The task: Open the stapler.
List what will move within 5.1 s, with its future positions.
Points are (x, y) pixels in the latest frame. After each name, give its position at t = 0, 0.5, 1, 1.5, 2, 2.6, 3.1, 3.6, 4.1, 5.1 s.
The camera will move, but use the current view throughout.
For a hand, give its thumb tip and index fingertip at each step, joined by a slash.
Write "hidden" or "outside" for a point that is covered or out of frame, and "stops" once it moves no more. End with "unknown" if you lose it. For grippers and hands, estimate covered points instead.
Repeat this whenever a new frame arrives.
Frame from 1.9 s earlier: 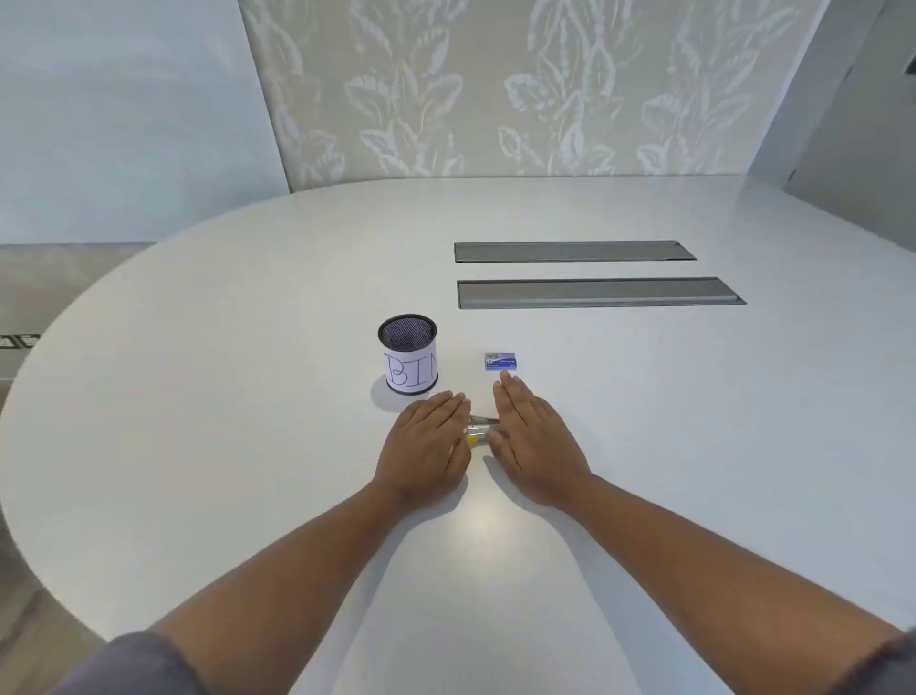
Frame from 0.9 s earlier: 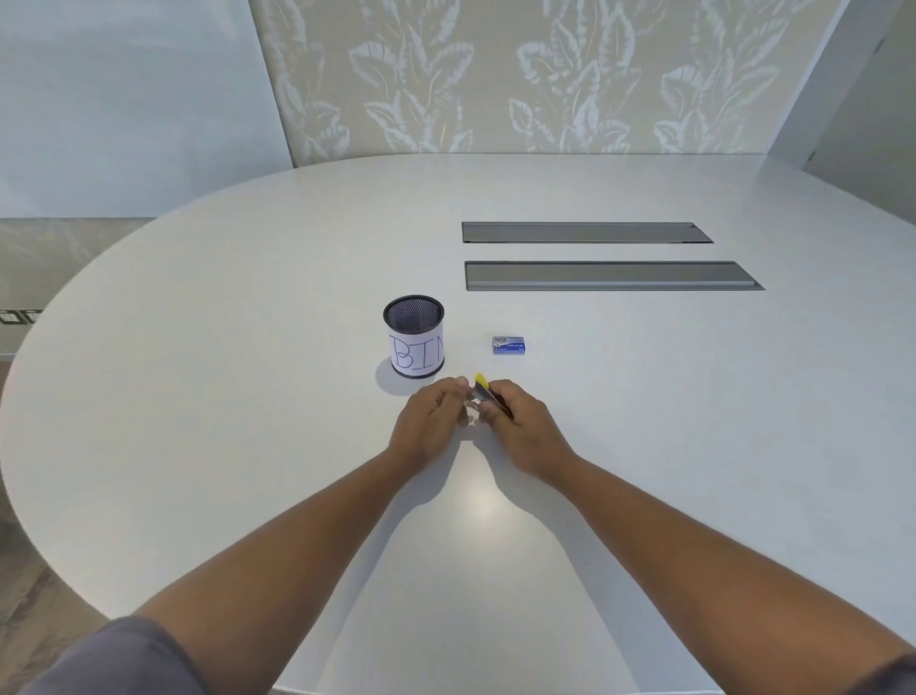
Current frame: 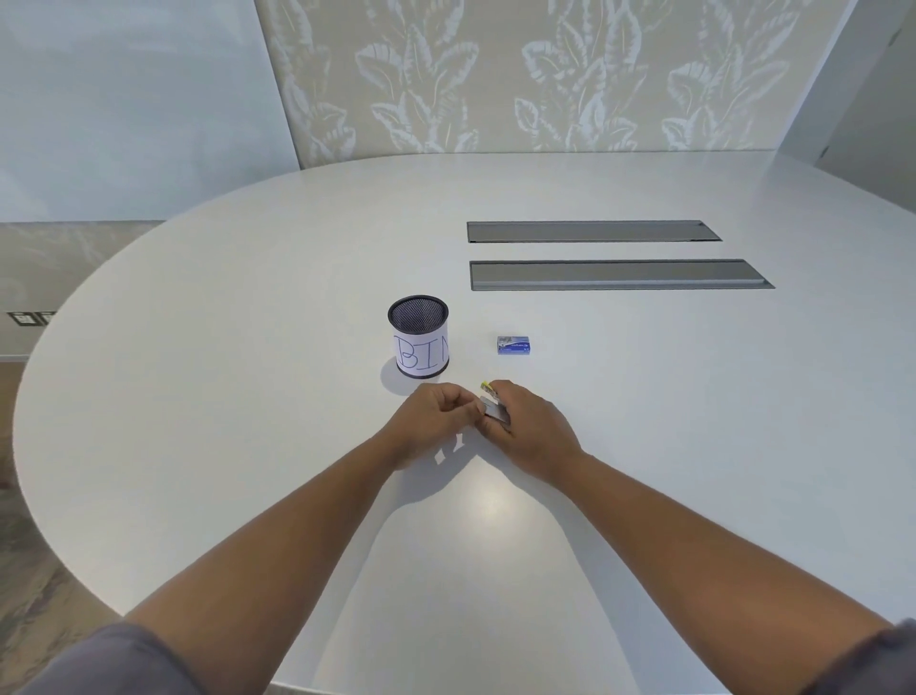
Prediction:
left hand: (481, 403)/(482, 415) (479, 411)/(474, 427) (482, 411)/(475, 427) (484, 407)/(479, 422) (475, 400)/(475, 418) (475, 400)/(476, 415) (476, 400)/(479, 416) (476, 401)/(479, 417) (473, 407)/(466, 361) (470, 413)/(477, 389)
right hand: (476, 410)/(488, 397) (477, 414)/(492, 412) (477, 412)/(497, 420) (476, 412)/(493, 411) (475, 412)/(497, 407) (477, 412)/(502, 417) (477, 412)/(503, 420) (477, 411)/(505, 423) (491, 408)/(493, 386) (493, 409)/(492, 390)

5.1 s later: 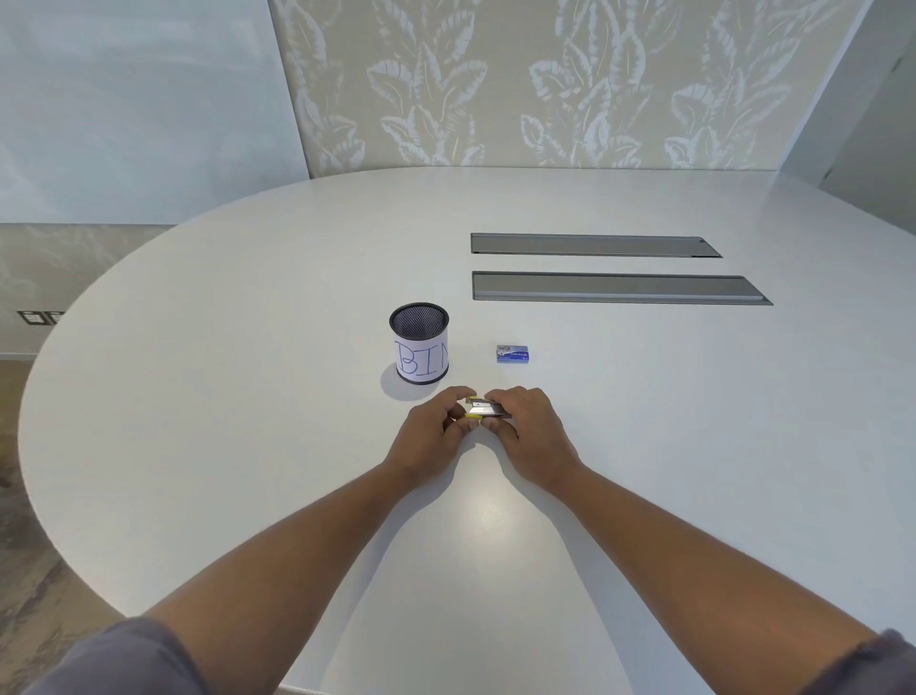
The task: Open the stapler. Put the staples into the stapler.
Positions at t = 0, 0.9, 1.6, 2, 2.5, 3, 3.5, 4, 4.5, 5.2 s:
metal stapler with yellow tips: (484, 408) (508, 398) (499, 401) (497, 406) (496, 419) (491, 420) (497, 418) (495, 412) (498, 418) (503, 407)
left hand: (468, 419)/(474, 396) (500, 424)/(471, 382) (513, 438)/(484, 378) (494, 420)/(479, 384) (480, 397)/(470, 409) (476, 382)/(475, 398) (481, 383)/(477, 410) (476, 388)/(480, 404) (461, 383)/(472, 398) (447, 383)/(467, 383)
right hand: (490, 417)/(489, 397) (514, 362)/(483, 395) (502, 368)/(481, 401) (501, 365)/(469, 400) (496, 380)/(483, 404) (490, 390)/(500, 406) (495, 383)/(505, 407) (492, 383)/(502, 410) (523, 376)/(524, 401) (522, 418)/(533, 414)

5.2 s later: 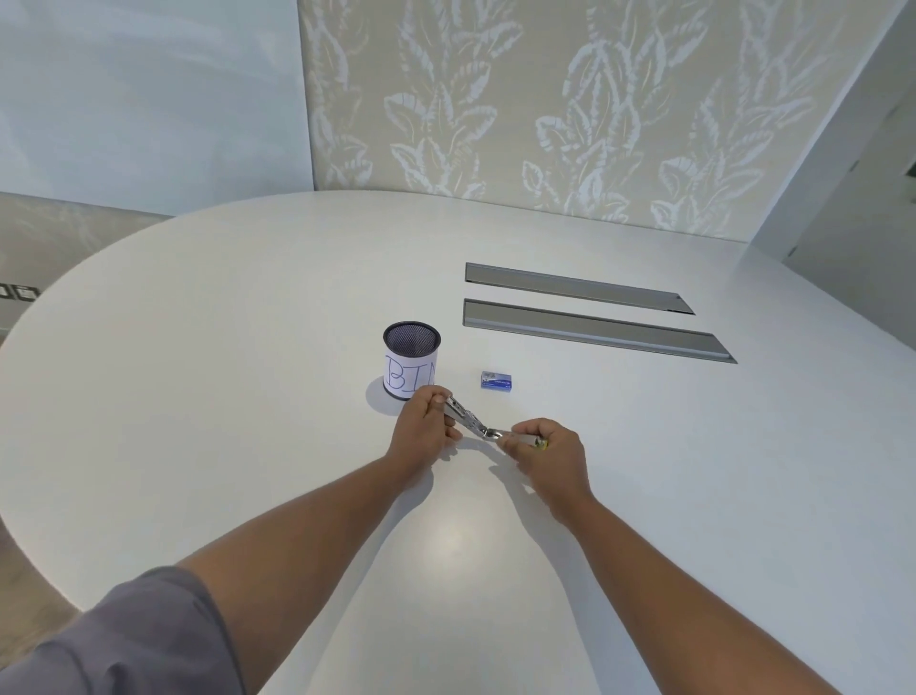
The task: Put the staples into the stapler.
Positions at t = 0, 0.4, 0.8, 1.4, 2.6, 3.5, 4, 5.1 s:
metal stapler with yellow tips: (484, 430) (483, 449) (483, 454) (478, 474) stops
left hand: (432, 401)/(452, 403) (441, 420)/(449, 408) (450, 428)/(457, 418) (461, 428)/(472, 406) (460, 427)/(473, 426) (465, 428)/(476, 423) stops
right hand: (501, 442)/(512, 440) (497, 475)/(511, 476) (490, 473)/(509, 477) (470, 445)/(471, 416) (464, 450)/(471, 427) (468, 451)/(467, 437) (491, 433)/(482, 436) (480, 415)/(485, 426)

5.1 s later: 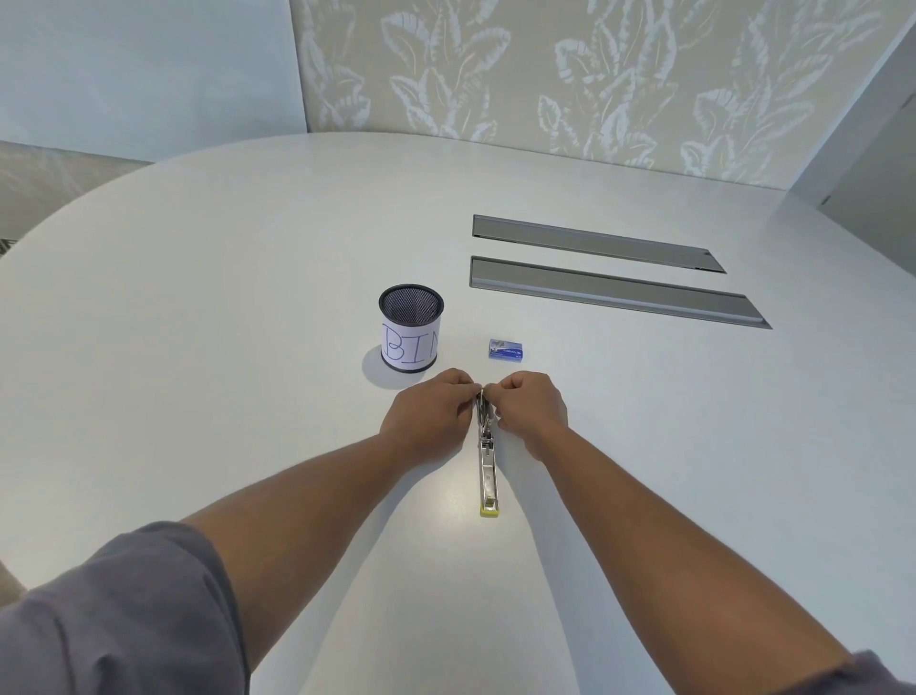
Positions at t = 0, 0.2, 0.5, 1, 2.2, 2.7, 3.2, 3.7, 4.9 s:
left hand: (466, 400)/(481, 390) (467, 400)/(482, 392) (467, 401)/(483, 393) (467, 401)/(482, 393) (467, 401)/(481, 396) (467, 401)/(480, 395) (469, 401)/(481, 396) (483, 409)/(491, 382) (405, 310)/(404, 317)
right hand: (488, 390)/(493, 402) (485, 394)/(493, 403) (488, 393)/(495, 402) (484, 392)/(492, 400) (496, 415)/(489, 412) (496, 412)/(491, 414) (492, 410)/(494, 410) (490, 398)/(495, 394) (508, 394)/(517, 396)

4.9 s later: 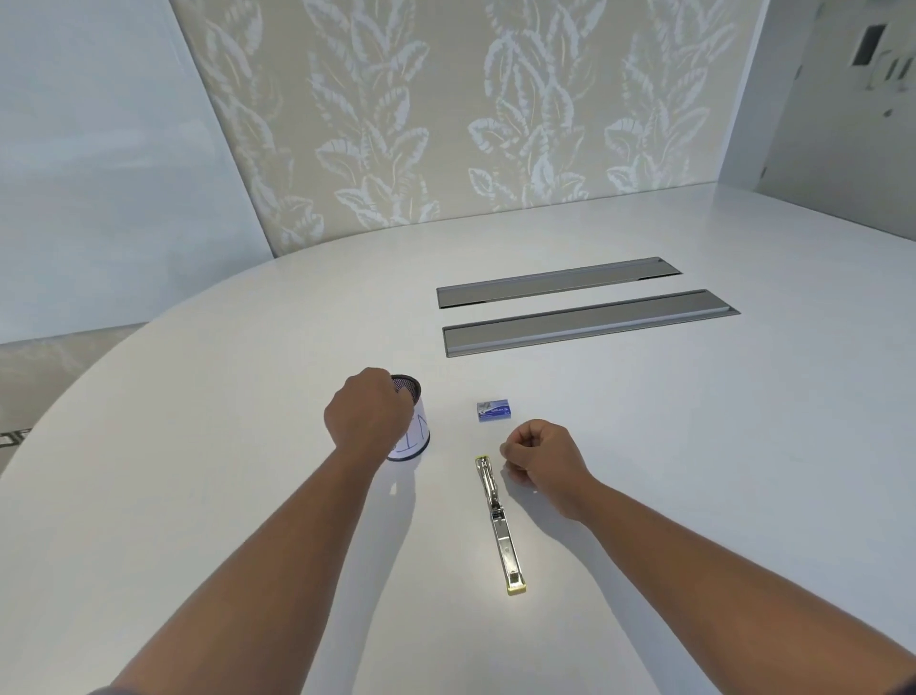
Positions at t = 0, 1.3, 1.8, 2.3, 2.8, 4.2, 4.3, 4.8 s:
left hand: (384, 404)/(385, 411) (502, 414)/(494, 413) (496, 417)/(493, 407) stops
right hand: (504, 454)/(512, 454) (512, 419)/(516, 406) (504, 414)/(507, 405) (511, 412)/(510, 400) (524, 405)/(516, 404) (517, 402)/(517, 398) (517, 404)/(517, 401) (514, 420)/(511, 415)

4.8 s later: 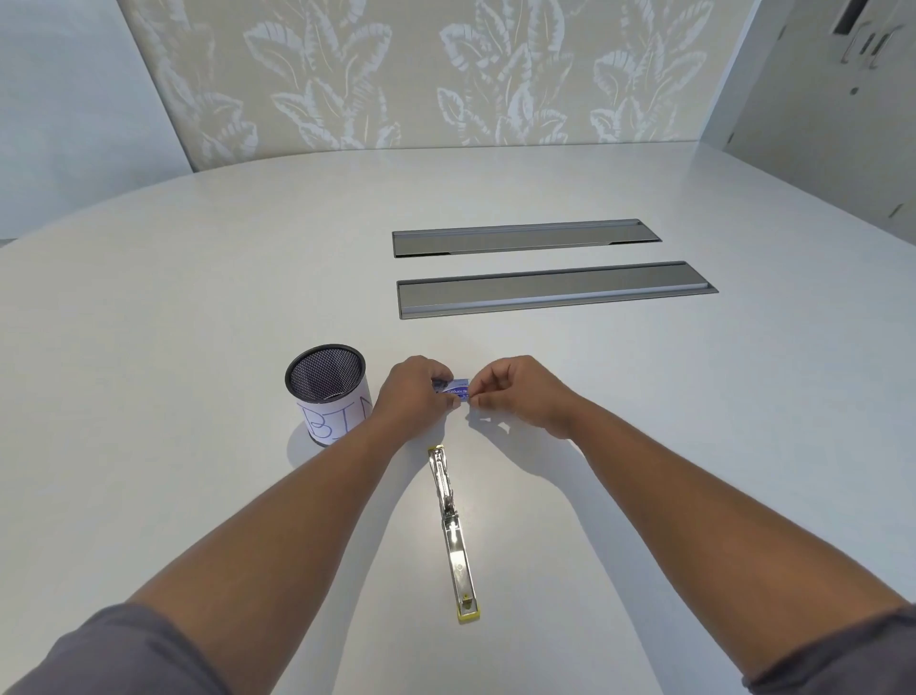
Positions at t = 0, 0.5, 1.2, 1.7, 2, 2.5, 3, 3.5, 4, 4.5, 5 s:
strip of staples: (474, 407) (471, 423) (471, 423) (471, 423) (471, 423) (471, 423) (471, 423) (471, 423) (469, 429) (484, 456) (454, 433)
left hand: (454, 399)/(451, 384) (455, 398)/(451, 381) (456, 398)/(451, 380) (456, 399)/(452, 388) (456, 398)/(454, 382) (457, 397)/(453, 379) (457, 397)/(448, 374) (454, 403)/(441, 370) (418, 439)/(420, 412) (408, 471)/(411, 447) (450, 436)/(450, 437)
right hand: (476, 406)/(473, 400) (485, 391)/(481, 383) (483, 391)/(476, 388) (480, 400)/(471, 404) (475, 396)/(472, 379) (477, 402)/(474, 382) (479, 399)/(478, 385) (481, 401)/(480, 388) (475, 440)/(468, 428) (490, 469)/(480, 459) (464, 450)/(465, 439)

